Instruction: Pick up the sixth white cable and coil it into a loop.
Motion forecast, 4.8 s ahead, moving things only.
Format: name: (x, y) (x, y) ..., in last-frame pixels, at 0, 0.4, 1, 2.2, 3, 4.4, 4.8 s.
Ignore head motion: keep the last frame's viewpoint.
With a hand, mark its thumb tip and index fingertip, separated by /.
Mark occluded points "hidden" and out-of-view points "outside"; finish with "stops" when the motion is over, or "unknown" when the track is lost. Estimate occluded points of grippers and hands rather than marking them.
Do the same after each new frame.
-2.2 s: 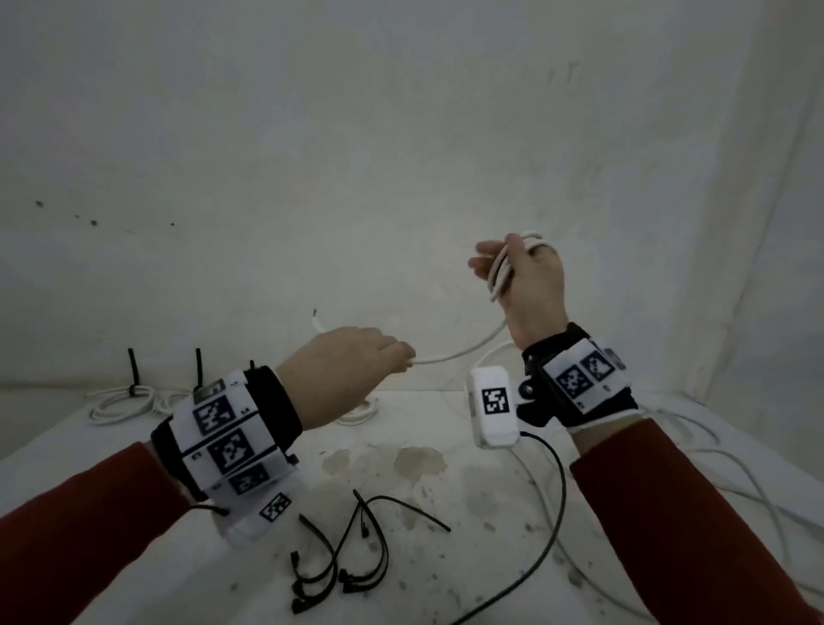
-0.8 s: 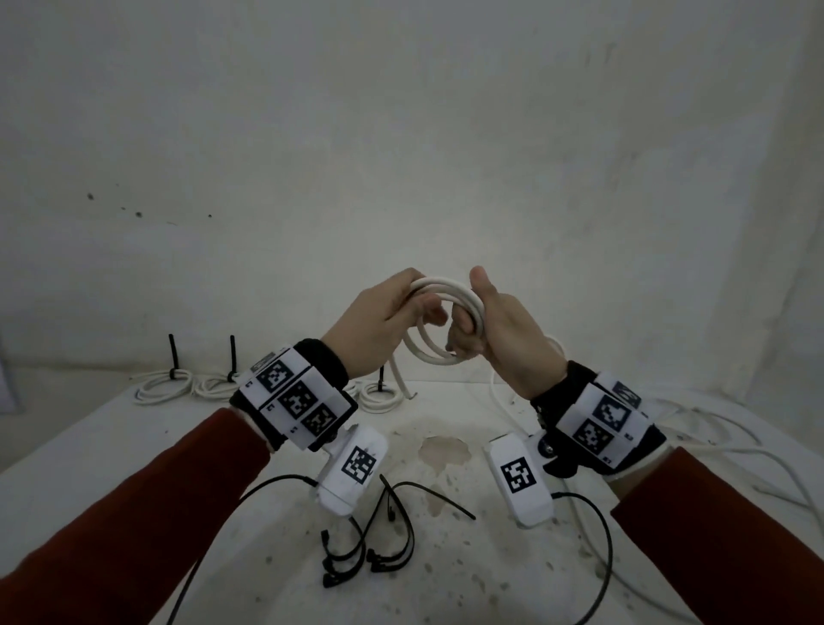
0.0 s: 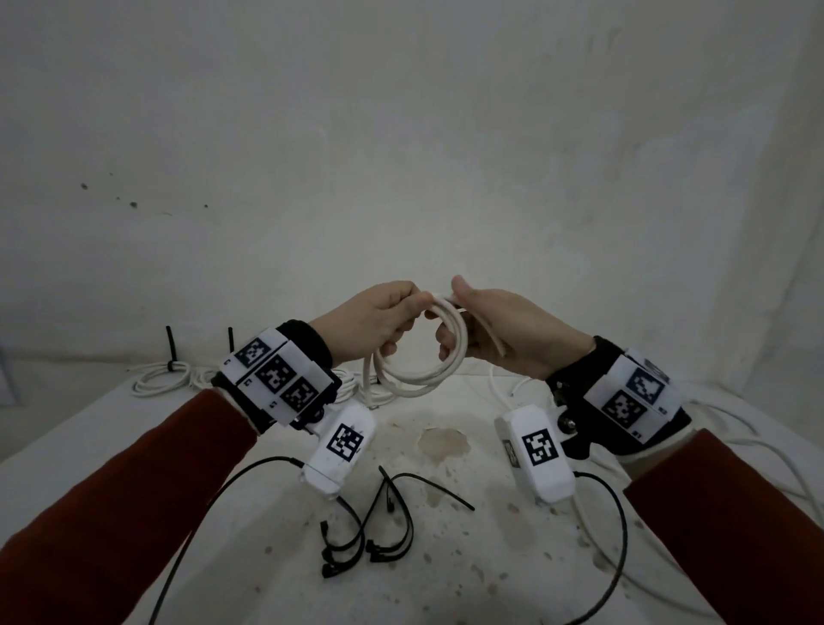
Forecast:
white cable: (420, 345) (419, 323) (430, 309) (401, 271) (427, 306) (431, 328) (427, 330)
left hand: (429, 290)/(422, 320) (420, 269)/(413, 294) (413, 273)/(418, 266) (355, 249)/(361, 232) (385, 279)/(396, 269) (397, 282)/(421, 299) (352, 272)/(372, 286)
right hand: (447, 286)/(427, 321) (453, 287)/(428, 301) (464, 257)/(458, 270) (437, 319)/(426, 320) (479, 286)/(458, 295) (459, 280)/(455, 295) (455, 285)/(445, 292)

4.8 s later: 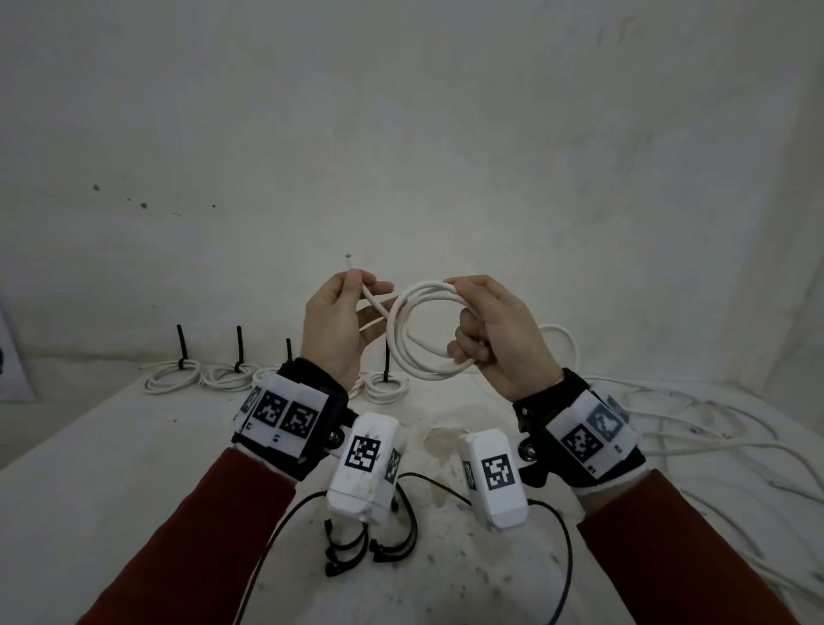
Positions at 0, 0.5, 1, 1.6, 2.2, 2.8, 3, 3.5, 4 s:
white cable: (430, 330) (439, 339) (415, 320) (385, 289) (411, 319) (424, 324) (429, 327) (426, 355) (429, 351)
left hand: (355, 271)/(374, 285) (405, 290)/(435, 297) (365, 273)/(386, 301) (329, 255)/(355, 281) (375, 277)/(385, 303) (393, 272)/(399, 305) (398, 276)/(406, 307) (398, 313)/(410, 344) (389, 310)/(409, 334)
right hand: (458, 283)/(448, 290) (454, 283)/(457, 301) (466, 315)/(459, 308) (465, 310)/(452, 312) (445, 289)/(416, 300) (457, 312)/(440, 318) (464, 309)/(441, 313) (456, 325)/(440, 336) (456, 333)/(456, 331)

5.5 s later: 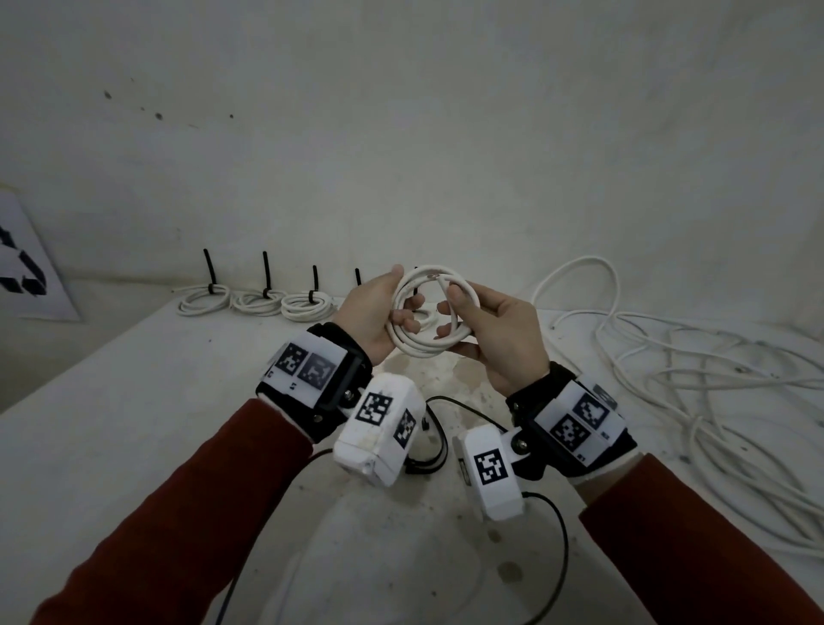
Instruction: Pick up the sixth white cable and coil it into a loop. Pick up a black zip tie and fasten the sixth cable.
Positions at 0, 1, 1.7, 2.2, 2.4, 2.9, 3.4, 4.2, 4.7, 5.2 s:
white cable: (433, 311) (451, 304) (404, 323) (370, 331) (374, 328) (369, 316) (424, 304) (447, 332) (458, 345) (457, 339)
black zip tie: (438, 398) (438, 398) (438, 398) (438, 398) (417, 411) (451, 319) (438, 278) (453, 262) (477, 273) (459, 265)
left hand: (402, 271)/(418, 284) (431, 270)/(444, 281) (379, 303)/(397, 314) (341, 301)/(362, 316) (344, 301)/(353, 307) (340, 301)/(340, 300) (398, 266)/(405, 280) (452, 287)/(453, 314) (454, 299)/(446, 330) (444, 280)/(462, 307)
right hand: (450, 287)/(442, 283) (476, 275)/(468, 287) (467, 309)/(458, 329) (438, 379)/(435, 381) (424, 393)/(415, 393) (469, 311)/(461, 304) (437, 311)/(448, 306) (448, 304)/(491, 297) (452, 288)/(461, 278) (456, 281)/(465, 279)

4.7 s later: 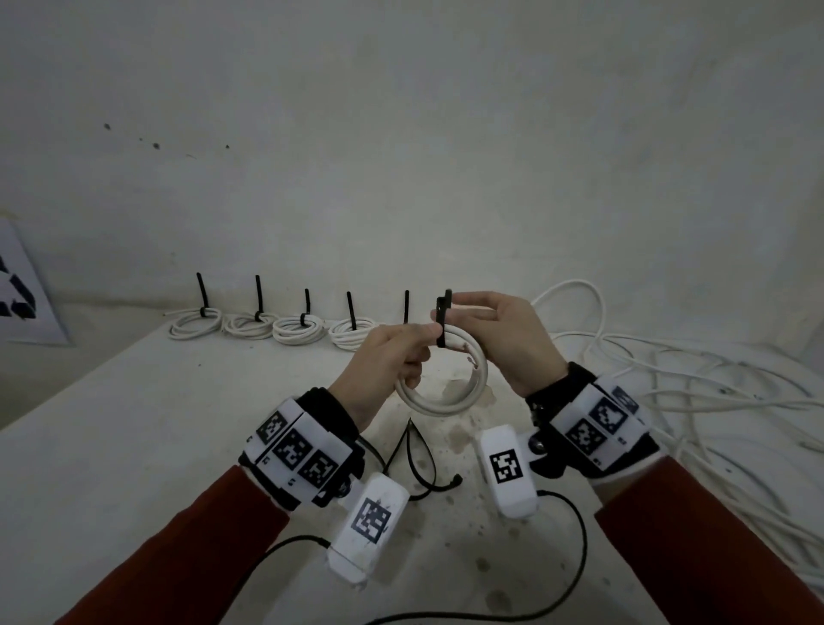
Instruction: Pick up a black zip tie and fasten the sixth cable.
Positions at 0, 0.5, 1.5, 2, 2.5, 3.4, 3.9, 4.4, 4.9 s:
white cable: (443, 371) (441, 365) (443, 367) (442, 370) (418, 327) (394, 318) (411, 319) (458, 329) (454, 340)
black zip tie: (443, 317) (431, 312) (429, 314) (436, 321) (440, 296) (408, 297) (396, 271) (452, 276) (451, 294)
left hand: (440, 326)/(431, 357) (430, 308)/(447, 334) (438, 304)/(435, 339) (442, 312)/(426, 341) (438, 301)/(431, 305) (401, 288)/(387, 324) (386, 295)/(399, 303) (436, 343)/(448, 330) (438, 350)/(432, 354)
right hand: (439, 314)/(448, 304) (441, 308)/(450, 306) (448, 306)/(449, 297) (446, 312)/(460, 278) (474, 288)/(460, 331) (415, 336)/(413, 355) (437, 322)/(452, 312) (474, 339)/(473, 342) (468, 347)/(471, 344)

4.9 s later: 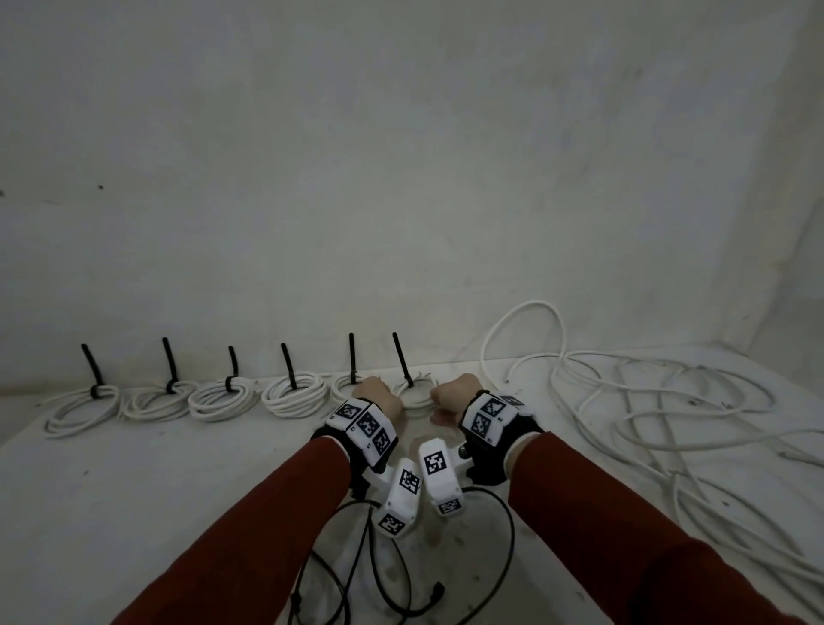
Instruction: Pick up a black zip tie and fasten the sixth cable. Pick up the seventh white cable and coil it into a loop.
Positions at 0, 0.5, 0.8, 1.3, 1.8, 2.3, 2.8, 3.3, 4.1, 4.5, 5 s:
black zip tie: (402, 361) (432, 395) stops
white cable: (556, 313) (556, 313) (556, 313) (499, 347) (433, 200) (381, 242) (375, 213) (369, 204) (395, 303) (411, 289) (527, 166)
left hand: (395, 401)/(389, 409) (411, 379)/(420, 384) (475, 380)/(485, 381) (490, 338)/(501, 333) (349, 176)/(354, 197) (177, 208)/(198, 221) (330, 299)/(297, 278) (234, 212)/(240, 237) (410, 343)/(377, 334) (407, 260)/(403, 273) (343, 270)/(372, 237)
right hand: (428, 392)/(431, 387) (507, 403)/(512, 400) (547, 459)/(562, 440) (531, 379)/(523, 370) (541, 289)/(520, 311) (602, 262)/(621, 306) (508, 189)/(495, 218) (517, 251)/(509, 272) (405, 303)/(410, 319) (443, 263)/(434, 330) (668, 132)/(653, 117)

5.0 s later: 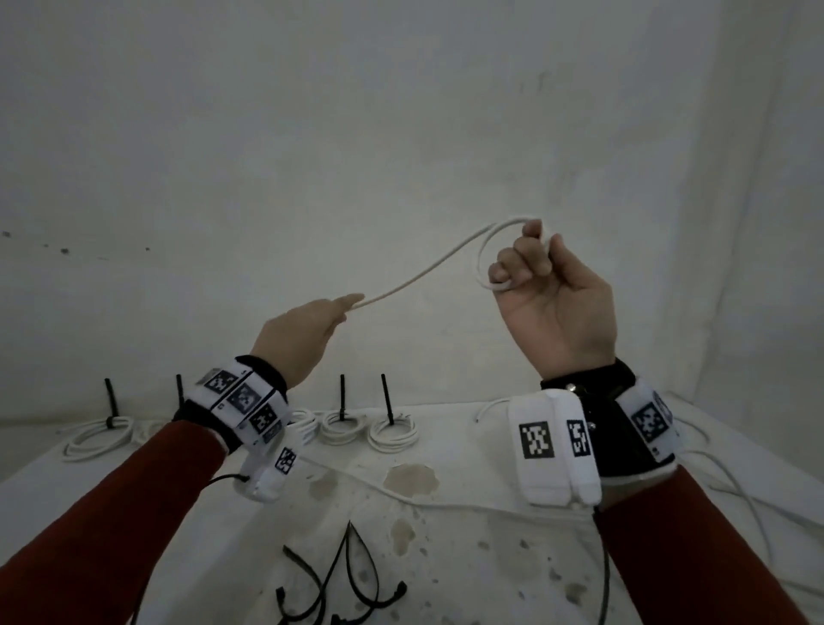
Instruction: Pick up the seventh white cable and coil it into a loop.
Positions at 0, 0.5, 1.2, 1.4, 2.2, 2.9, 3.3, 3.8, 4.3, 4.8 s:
white cable: (479, 245) (474, 319) (455, 313) (451, 303) (554, 217) (520, 308) (511, 336) (563, 249) (596, 239) (523, 311)
left hand: (337, 318)/(361, 294) (380, 367)/(428, 361) (435, 273)/(448, 306) (448, 258)/(439, 297) (408, 283)/(413, 301) (480, 349)/(472, 349) (483, 301)/(491, 301) (453, 309)/(459, 337) (512, 349)/(521, 342) (486, 312)/(491, 303)
right hand: (542, 236)/(527, 229) (465, 301)/(458, 306) (479, 262)/(483, 321) (482, 257)/(477, 308) (628, 206)/(617, 208) (506, 325)/(507, 336) (525, 281)/(543, 350) (623, 211)/(618, 246) (582, 219)/(565, 230) (512, 305)/(521, 352)

